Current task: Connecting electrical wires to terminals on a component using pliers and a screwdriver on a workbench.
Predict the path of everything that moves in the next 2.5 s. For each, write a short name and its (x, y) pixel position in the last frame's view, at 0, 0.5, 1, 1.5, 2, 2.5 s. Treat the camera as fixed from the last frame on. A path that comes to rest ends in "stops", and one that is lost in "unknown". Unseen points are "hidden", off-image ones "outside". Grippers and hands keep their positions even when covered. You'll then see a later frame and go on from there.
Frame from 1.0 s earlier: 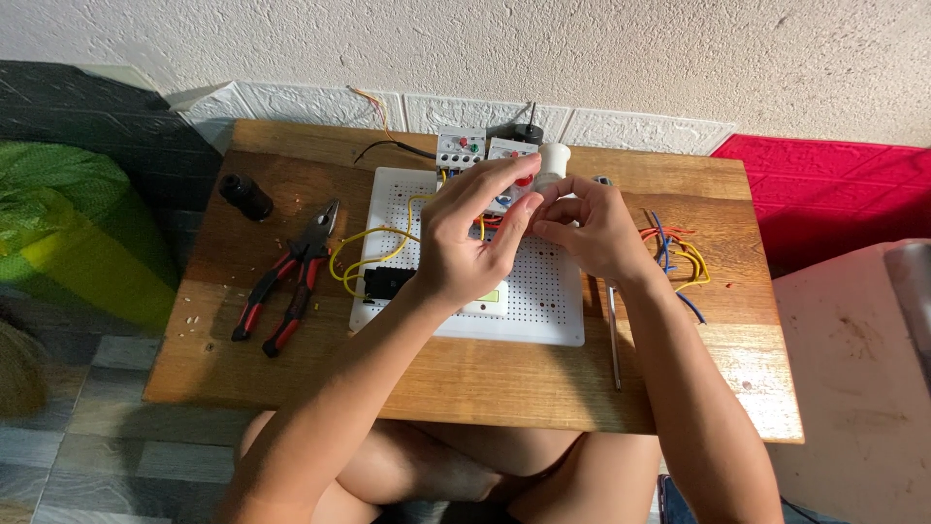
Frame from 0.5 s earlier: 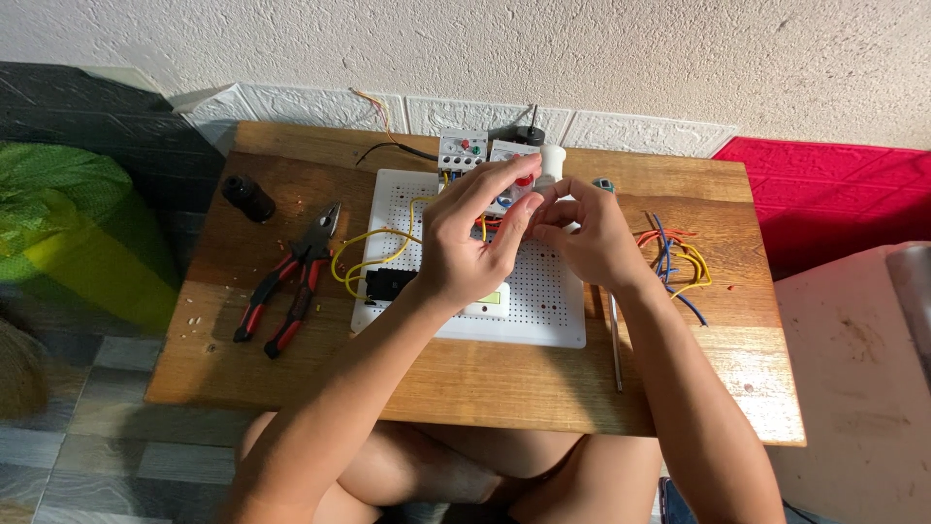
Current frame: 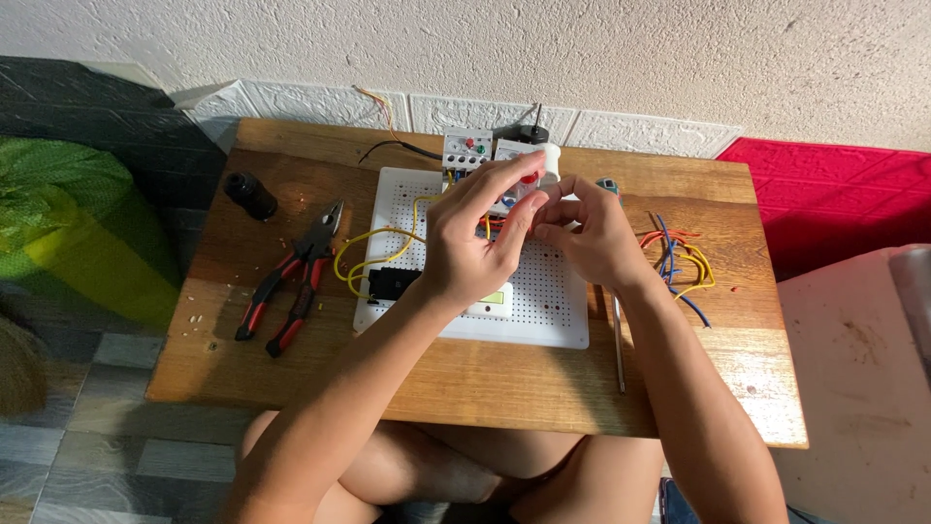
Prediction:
short red wire: (528, 231) (527, 232) (523, 233) (496, 226) (496, 228) (523, 228)

